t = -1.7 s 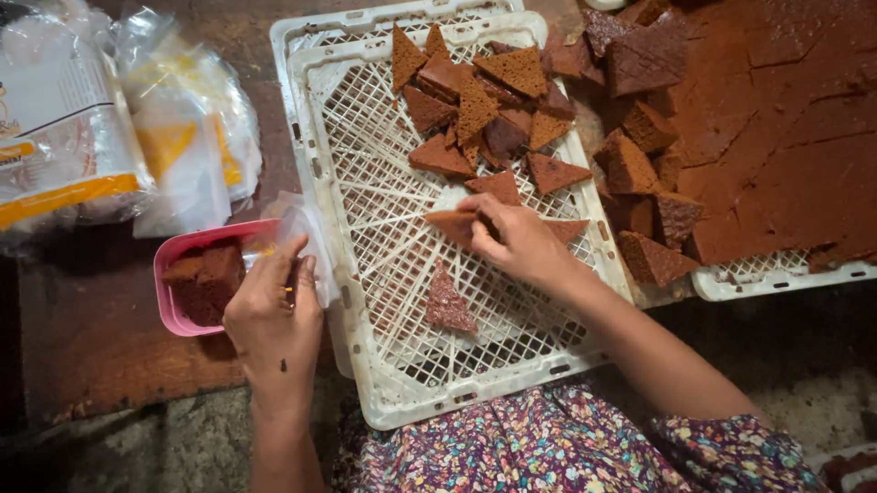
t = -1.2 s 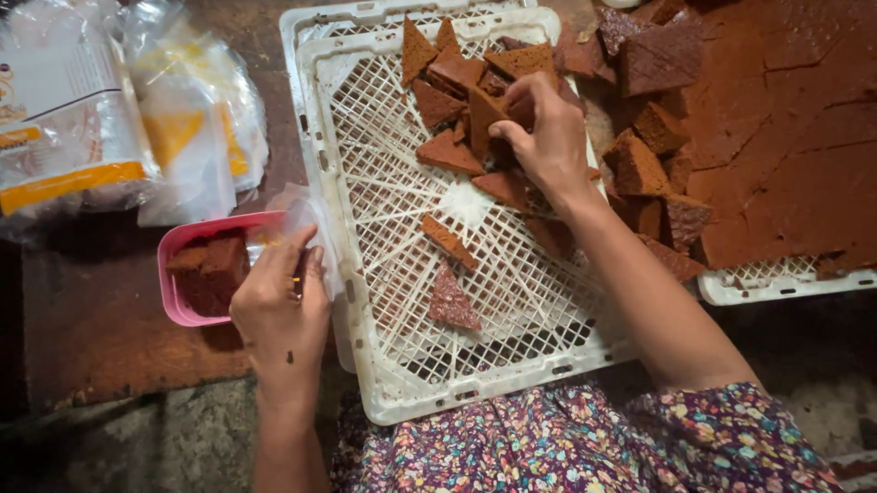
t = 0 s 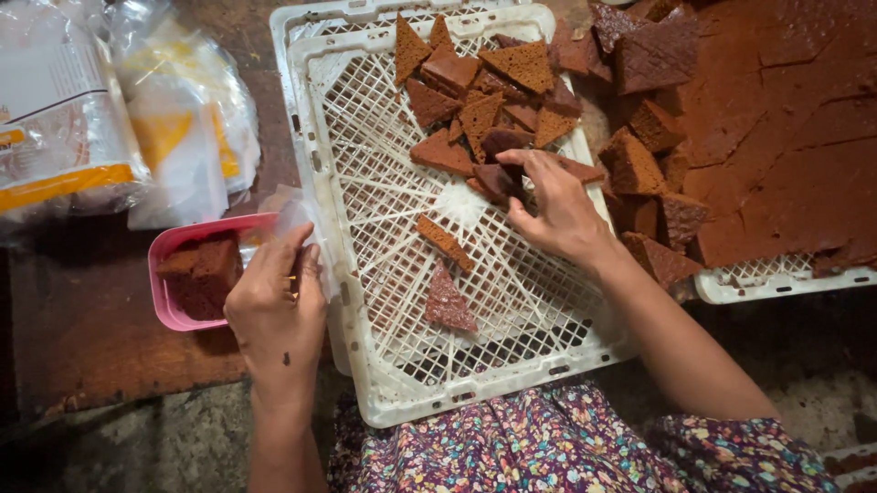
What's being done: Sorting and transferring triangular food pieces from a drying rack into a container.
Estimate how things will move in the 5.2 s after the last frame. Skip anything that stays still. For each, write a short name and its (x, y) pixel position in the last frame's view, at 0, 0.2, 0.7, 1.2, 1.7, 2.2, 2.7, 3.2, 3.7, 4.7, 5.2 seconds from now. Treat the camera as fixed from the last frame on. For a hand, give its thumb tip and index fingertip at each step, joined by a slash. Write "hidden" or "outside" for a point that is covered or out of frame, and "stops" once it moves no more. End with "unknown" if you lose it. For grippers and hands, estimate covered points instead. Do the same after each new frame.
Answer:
brown triangular cake slice: (552, 126) (552, 126) (552, 126) (552, 126) (552, 126) (552, 126) (552, 126) (554, 125) (486, 257) (458, 230) (458, 230)
dark triangular cake slice: (562, 100) (562, 100) (562, 100) (560, 96) (568, 172) stops
right hand: (513, 207)/(502, 165) (522, 158)/(520, 134) (571, 159)/(567, 157) (567, 119)/(577, 105) (601, 186)/(595, 165) (561, 264)/(569, 220) (554, 266)/(552, 218) (562, 122)/(555, 99) (470, 279)/(463, 249) (460, 176)/(464, 143) (468, 184)/(467, 136)

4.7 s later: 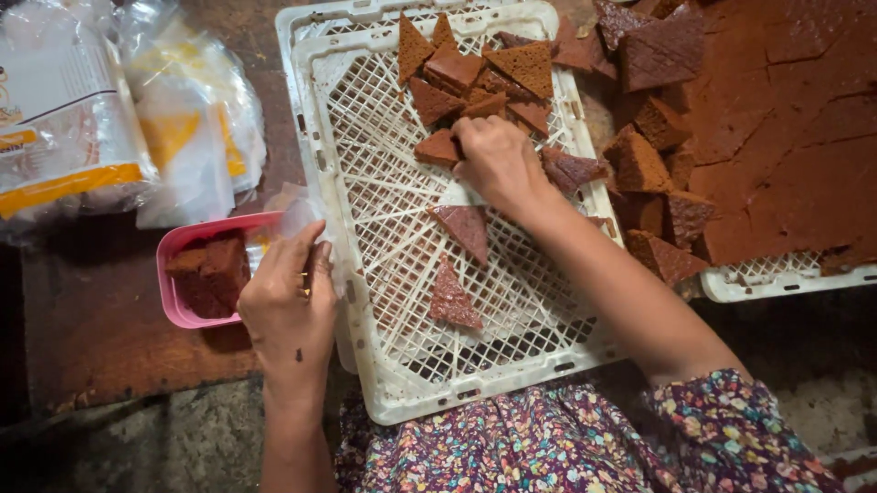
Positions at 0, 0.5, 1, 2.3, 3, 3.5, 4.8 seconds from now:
brown triangular cake slice: (437, 148) (459, 142) (405, 198) hidden hidden hidden hidden
brown triangular cake slice: hidden hidden (406, 135) (410, 195) stops
brown triangular cake slice: hidden hidden hidden (478, 168) (462, 311) (477, 298) (475, 296)
right hand: (467, 176)/(470, 143) (475, 183)/(474, 135) (403, 162)/(403, 149) (499, 172)/(497, 162) (474, 336)/(467, 315) (508, 313)/(489, 286) (490, 327)/(484, 280)

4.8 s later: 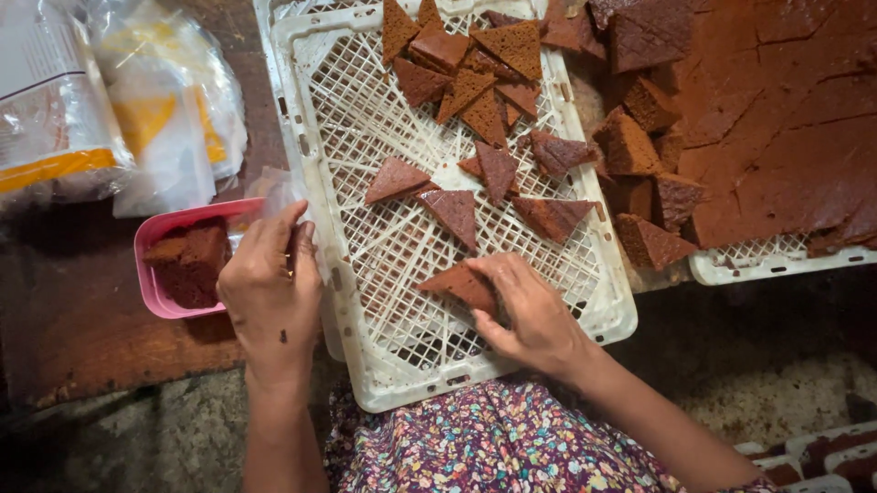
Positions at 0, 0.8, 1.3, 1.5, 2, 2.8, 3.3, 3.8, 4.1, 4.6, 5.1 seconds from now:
speckled triangular cake slice: hidden (481, 289) (477, 255) (474, 254) (426, 198) hidden hidden hidden hidden hidden hidden
brown triangular cake slice: hidden hidden hidden hidden hidden hidden (442, 223) (440, 265) (444, 193) hidden hidden
brown triangular cake slice: (452, 214) (452, 214) (452, 214) (452, 214) (452, 214) (452, 214) (452, 214) (452, 214) (452, 214) (452, 214) (433, 211)
brown triangular cake slice: (395, 179) (395, 179) (395, 179) (395, 179) (395, 179) (368, 198) (433, 209) (438, 246) (435, 178) (493, 163) hidden
brown triangular cake slice: (460, 283) (484, 273) (476, 244) (474, 244) (427, 187) hidden hidden hidden hidden hidden hidden
clear wrapper with yellow print: (274, 205) (333, 214) (399, 229) (405, 228) (420, 192) hidden hidden hidden hidden hidden hidden
clear wrapper with yellow print: hidden hidden hidden hidden hidden (271, 217) (269, 210) (312, 204) (429, 187) (491, 171) hidden
left hand: (308, 223)/(308, 207) (394, 270)/(404, 208) (443, 274)/(448, 228) (445, 275)/(455, 225) (459, 266)/(480, 219) (287, 243)/(282, 245) (337, 251)/(338, 194) (386, 238)/(388, 172) (439, 253)/(445, 188) (334, 237)/(332, 202) (296, 242)/(266, 241)
right hand: (477, 314)/(469, 267) (496, 301)/(495, 270) (483, 277)/(482, 227) (483, 259)/(491, 233) (450, 272)/(446, 258) (376, 198)/(376, 189) (455, 204)/(458, 186) (453, 252)/(435, 219) (433, 235)/(449, 208) (511, 162)/(504, 167) (440, 248)/(439, 202)

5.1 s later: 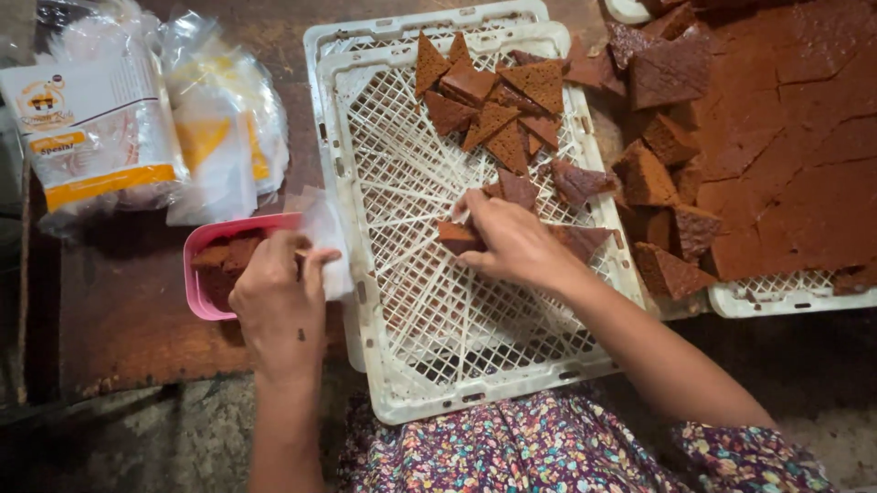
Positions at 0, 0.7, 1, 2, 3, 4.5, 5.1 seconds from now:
brown triangular cake slice: (459, 245) (473, 286) (486, 262) hidden hidden hidden hidden
brown triangular cake slice: (582, 241) (582, 241) (582, 241) (582, 241) (582, 241) (582, 241) (557, 234)
dark triangular cake slice: (517, 189) (517, 189) (517, 189) (513, 190) (482, 236) hidden hidden
brown triangular cake slice: (459, 233) (466, 265) (478, 254) hidden hidden hidden hidden
clear wrapper with yellow print: (312, 233) (343, 236) (397, 247) hidden hidden hidden hidden
left hand: (331, 256)/(306, 254) (415, 279)/(409, 206) (435, 292)/(448, 219) (341, 259)/(317, 214) (362, 277)/(371, 221) (338, 247)/(306, 219) (302, 277)/(309, 249)
right hand: (464, 268)/(465, 224) (486, 280)/(477, 238) (473, 276)/(482, 241) (489, 211)/(523, 148) (485, 263)/(485, 226) (665, 75)/(685, 68) (550, 244)/(557, 219)

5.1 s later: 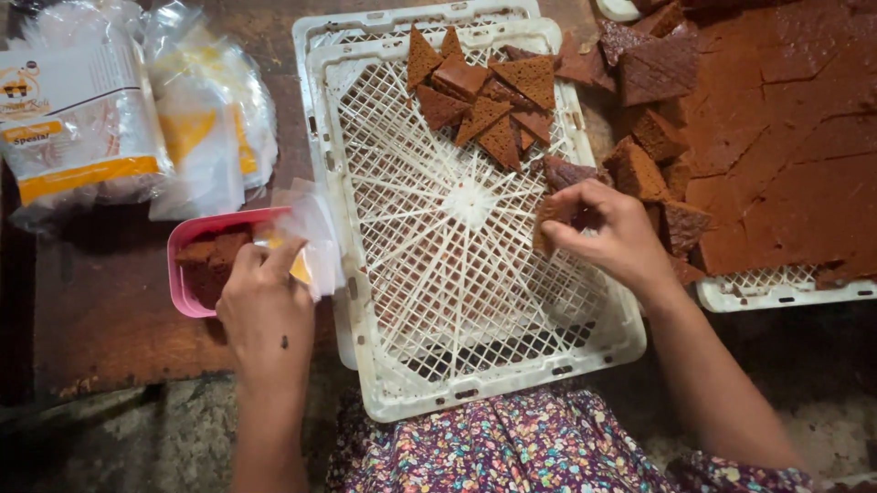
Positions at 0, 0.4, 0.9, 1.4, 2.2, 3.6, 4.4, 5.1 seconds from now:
brown triangular cake slice: (570, 174) (570, 174) (570, 174) (570, 174) (570, 174) (565, 178) (534, 209) (492, 268)
brown triangular cake slice: (552, 227) (489, 274) (484, 244) (474, 244) (472, 220) hidden hidden hidden
dark triangular cake slice: (570, 170) (570, 170) (570, 170) (570, 170) (570, 170) (565, 173) (534, 204) (493, 260)
clear wrapper with yellow print: (295, 233) (384, 208) (439, 221) (449, 222) (466, 222) hidden hidden hidden
clear wrapper with yellow print: hidden hidden hidden hidden hidden (307, 224) (300, 229) (384, 225)
left hand: (294, 271)/(301, 242) (427, 274)/(433, 212) (460, 277)/(473, 214) (457, 278)/(465, 220) (530, 308)/(560, 271) (307, 243)/(295, 244) (302, 256)/(298, 247) (433, 268)/(440, 211)
right hand: (545, 238)/(552, 213) (531, 268)/(512, 239) (481, 257)/(492, 232) (477, 269)/(484, 229) (478, 285)/(468, 255) (591, 159)/(579, 147) (530, 227)/(546, 204) (507, 285)/(513, 256)

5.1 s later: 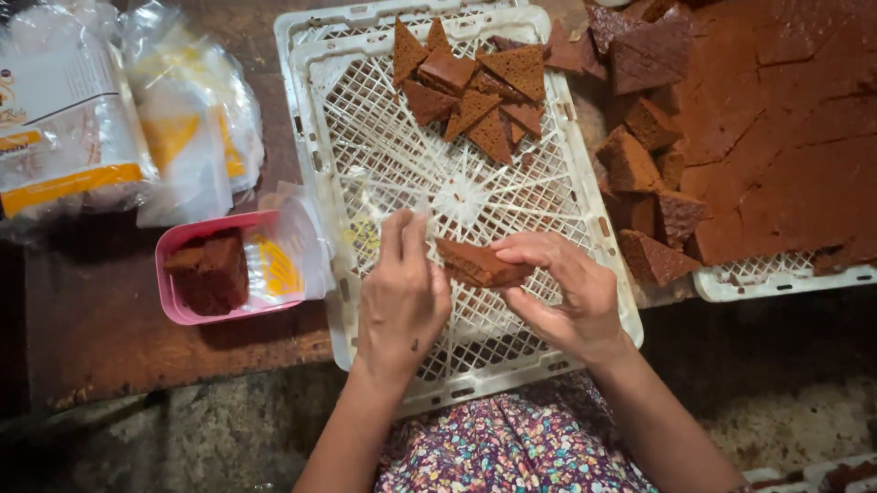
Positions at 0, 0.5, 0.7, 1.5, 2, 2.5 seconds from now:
brown triangular cake slice: (482, 266) (488, 242) (481, 184) hidden hidden hidden
dark triangular cake slice: (482, 257) (488, 238) (481, 178) hidden hidden hidden
clear wrapper with yellow print: (370, 226) (419, 208) (465, 182) hidden hidden hidden
left hand: (422, 267)/(427, 210) (467, 260)/(476, 222) (487, 258)/(498, 199) (193, 249)/(110, 230) (398, 52)/(383, 64) (457, 58)/(397, 35)
right hand: (497, 283)/(501, 254) (485, 265)/(483, 226) (488, 242)/(493, 230) (490, 80)/outside (465, 93)/(500, 33) (476, 89)/(495, 51)

